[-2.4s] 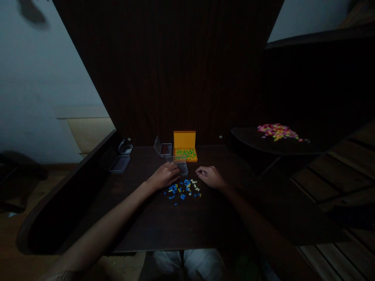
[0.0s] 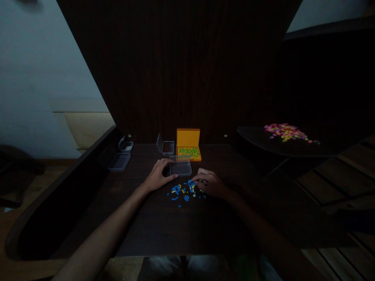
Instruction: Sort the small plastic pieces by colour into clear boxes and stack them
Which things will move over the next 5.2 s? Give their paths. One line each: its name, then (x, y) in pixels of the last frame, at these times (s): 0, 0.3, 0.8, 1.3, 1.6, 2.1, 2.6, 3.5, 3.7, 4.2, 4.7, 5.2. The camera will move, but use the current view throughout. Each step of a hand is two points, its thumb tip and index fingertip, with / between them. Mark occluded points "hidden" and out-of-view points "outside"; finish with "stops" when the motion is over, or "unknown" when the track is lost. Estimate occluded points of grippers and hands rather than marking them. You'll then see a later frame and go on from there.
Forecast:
small blue plastic piece: hidden hidden hidden (197, 173) (196, 172) (189, 166) stops
right hand: (196, 183)/(191, 183) (194, 185)/(191, 185) (195, 180)/(194, 182) (196, 174)/(199, 174) (195, 174)/(195, 172) (190, 167)/(188, 167) (188, 168)/(186, 168) (194, 173)/(191, 167) (194, 177)/(189, 175) (192, 184)/(188, 183) (191, 184)/(188, 183) (190, 176)/(190, 177)

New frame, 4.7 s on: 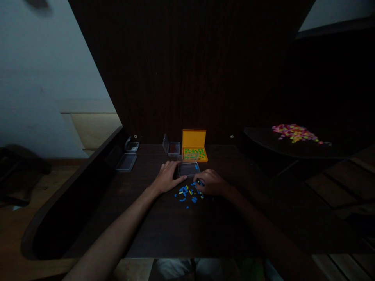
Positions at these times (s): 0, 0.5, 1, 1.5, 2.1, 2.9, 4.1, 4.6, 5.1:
small blue plastic piece: hidden (196, 174) (197, 166) hidden hidden hidden (196, 169) stops
right hand: (198, 185)/(194, 184) (196, 177)/(196, 178) (198, 166)/(197, 167) (197, 165)/(194, 165) (193, 168)/(190, 168) (201, 172)/(191, 166) (202, 183)/(202, 185) stops

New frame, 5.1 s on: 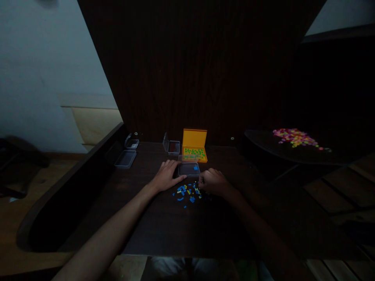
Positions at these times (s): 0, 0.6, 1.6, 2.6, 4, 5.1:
right hand: (200, 184)/(200, 183) (201, 185)/(200, 184) (197, 171)/(196, 172) (197, 170)/(191, 170) (189, 179)/(192, 168) (199, 195)/(197, 191)

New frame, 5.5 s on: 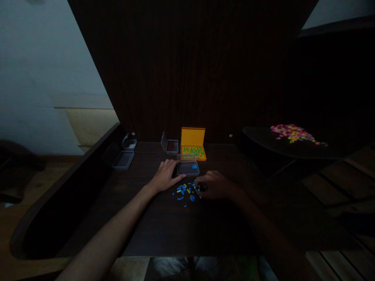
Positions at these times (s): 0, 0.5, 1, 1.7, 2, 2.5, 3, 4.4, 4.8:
right hand: (200, 194)/(197, 188) (200, 195)/(195, 190) (198, 194)/(195, 188) (196, 171)/(193, 169) (192, 169)/(190, 167) (196, 170)/(189, 168) (199, 168)/(190, 165) (197, 188)/(193, 185) (197, 200)/(189, 200)

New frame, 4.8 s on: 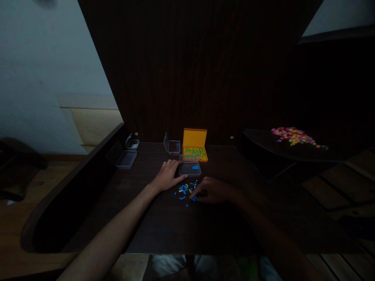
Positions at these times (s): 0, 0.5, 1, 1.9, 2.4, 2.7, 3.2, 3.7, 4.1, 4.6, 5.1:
small blue plastic piece: hidden hidden (197, 196) (190, 167) stops
right hand: (198, 200)/(190, 199) (200, 200)/(193, 198) (199, 200)/(195, 195) (190, 170)/(189, 168) (195, 175)/(193, 173) (191, 192)/(187, 190) (187, 190)/(186, 186) (192, 175)/(193, 167) stops

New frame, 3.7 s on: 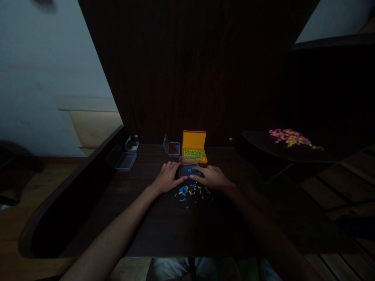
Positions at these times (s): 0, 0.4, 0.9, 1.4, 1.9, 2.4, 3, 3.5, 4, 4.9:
right hand: (192, 177)/(193, 169) (189, 179)/(192, 170) (191, 178)/(193, 170) (190, 179)/(192, 169) (192, 178)/(194, 168) (193, 178)/(195, 167) (192, 180)/(194, 168) (192, 181)/(194, 168) (194, 179)/(196, 168) (186, 197)/(185, 196)

